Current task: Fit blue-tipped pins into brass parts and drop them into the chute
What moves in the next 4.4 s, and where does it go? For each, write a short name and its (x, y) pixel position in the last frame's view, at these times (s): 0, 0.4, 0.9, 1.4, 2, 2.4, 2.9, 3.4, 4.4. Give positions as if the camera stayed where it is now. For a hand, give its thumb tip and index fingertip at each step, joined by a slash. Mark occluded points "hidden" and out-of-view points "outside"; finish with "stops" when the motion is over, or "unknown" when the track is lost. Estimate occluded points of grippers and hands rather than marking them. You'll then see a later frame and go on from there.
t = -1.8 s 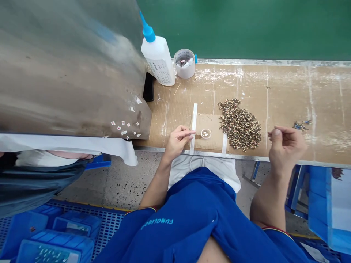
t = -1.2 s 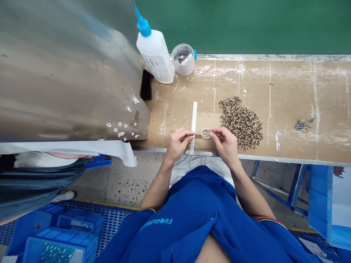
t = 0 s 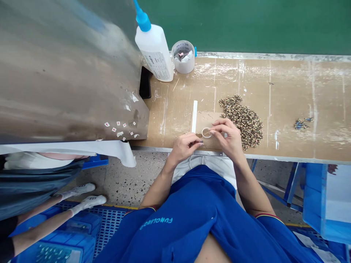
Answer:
small brass part: hidden hidden hidden hidden hidden hidden hidden (243, 99) (210, 141)
left hand: (204, 143)/(201, 146) (203, 143)/(201, 146) (203, 143)/(201, 145) (203, 142)/(201, 145) (201, 142)/(201, 143) (200, 141)/(200, 143) (198, 139)/(198, 142) (198, 138)/(196, 141) (207, 142)/(206, 148)
right hand: (211, 129)/(209, 132) (211, 136)/(209, 137) (208, 137)/(205, 139) (208, 137)/(204, 139) (212, 133)/(209, 135) (244, 106)/(239, 107) (237, 103)/(234, 102) (241, 102)/(245, 103) (210, 142)/(209, 142)

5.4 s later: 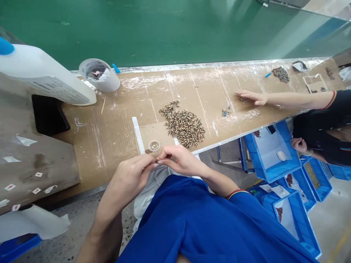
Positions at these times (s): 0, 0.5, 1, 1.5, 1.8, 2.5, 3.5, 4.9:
blue-tipped pin: (155, 161) (153, 154) (152, 159) (155, 163) (156, 159) (164, 155) (168, 151) hidden
small brass part: (157, 161) (155, 153) (154, 158) (157, 161) (158, 158) (166, 153) (171, 150) hidden
left hand: (155, 161)/(153, 171) (152, 156)/(155, 156) (150, 159)/(154, 161) (151, 161)/(154, 167) (156, 159)/(157, 159) (157, 153)/(159, 162) (169, 151)/(167, 159) (140, 140)/(137, 141)
right hand: (156, 162)/(161, 165) (153, 156)/(157, 157) (153, 161)/(157, 161) (156, 162)/(163, 164) (157, 160)/(162, 161) (162, 154)/(173, 158) (169, 150)/(177, 155) (236, 93)/(241, 93)

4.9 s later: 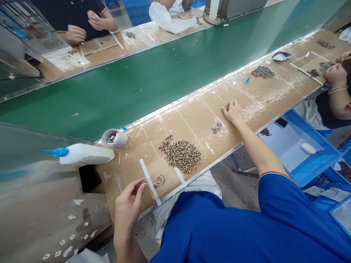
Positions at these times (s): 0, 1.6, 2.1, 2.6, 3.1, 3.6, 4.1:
handful of blue-tipped pins: (226, 109) hidden hidden hidden hidden (150, 157) (145, 158)
left hand: (144, 183)/(145, 182) (138, 175)/(138, 175) (142, 173)/(144, 174) (141, 145)/(151, 143) (144, 151)/(147, 143) (141, 149)/(152, 140) (134, 152)/(147, 142)
right hand: (221, 108)/(226, 106) (232, 107)/(233, 113) (216, 110)/(218, 117) unknown

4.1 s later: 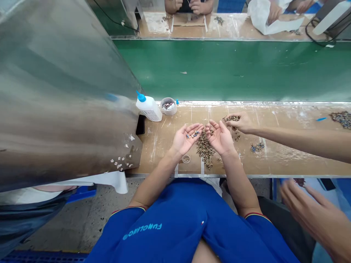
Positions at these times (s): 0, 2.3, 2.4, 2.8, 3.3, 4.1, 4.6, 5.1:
blue-tipped pin: hidden hidden hidden hidden (97, 210) (179, 148) (181, 157) (181, 162)
right hand: (217, 118)/(211, 121) (204, 155)/(203, 156) (205, 153)/(204, 154) (226, 146)/(225, 148) (236, 145)/(234, 147) (193, 160)/(192, 158) (188, 159)/(187, 160) (189, 157)/(187, 160)

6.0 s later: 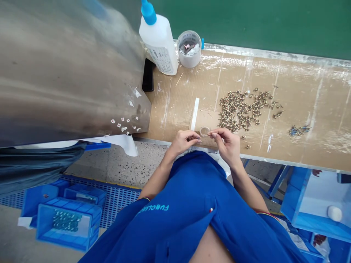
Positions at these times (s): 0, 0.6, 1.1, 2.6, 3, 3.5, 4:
blue-tipped pin: (200, 140) (200, 139) (200, 139) (203, 134) (212, 131) (211, 132) (215, 133)
small brass part: hidden hidden hidden (226, 114) (217, 129) (215, 131) (218, 133)
left hand: (202, 141)/(200, 141) (203, 140)/(201, 141) (203, 140)/(200, 141) (201, 134)/(206, 131) (214, 132)/(211, 135) (212, 132)/(210, 136) (217, 134)/(213, 137)
right hand: (213, 132)/(209, 134) (206, 136)/(202, 139) (206, 135)/(202, 138) (226, 116)/(222, 117) (218, 129)/(217, 128) (214, 133)/(214, 134) (218, 134)/(217, 137)

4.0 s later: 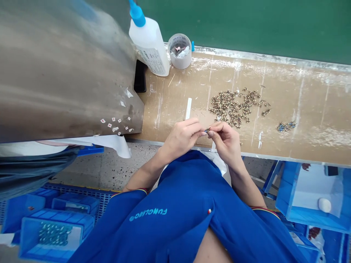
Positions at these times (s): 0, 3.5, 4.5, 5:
right hand: (208, 131)/(208, 134) (275, 133)/(269, 130) (273, 132)/(265, 130) (274, 135)/(264, 132)

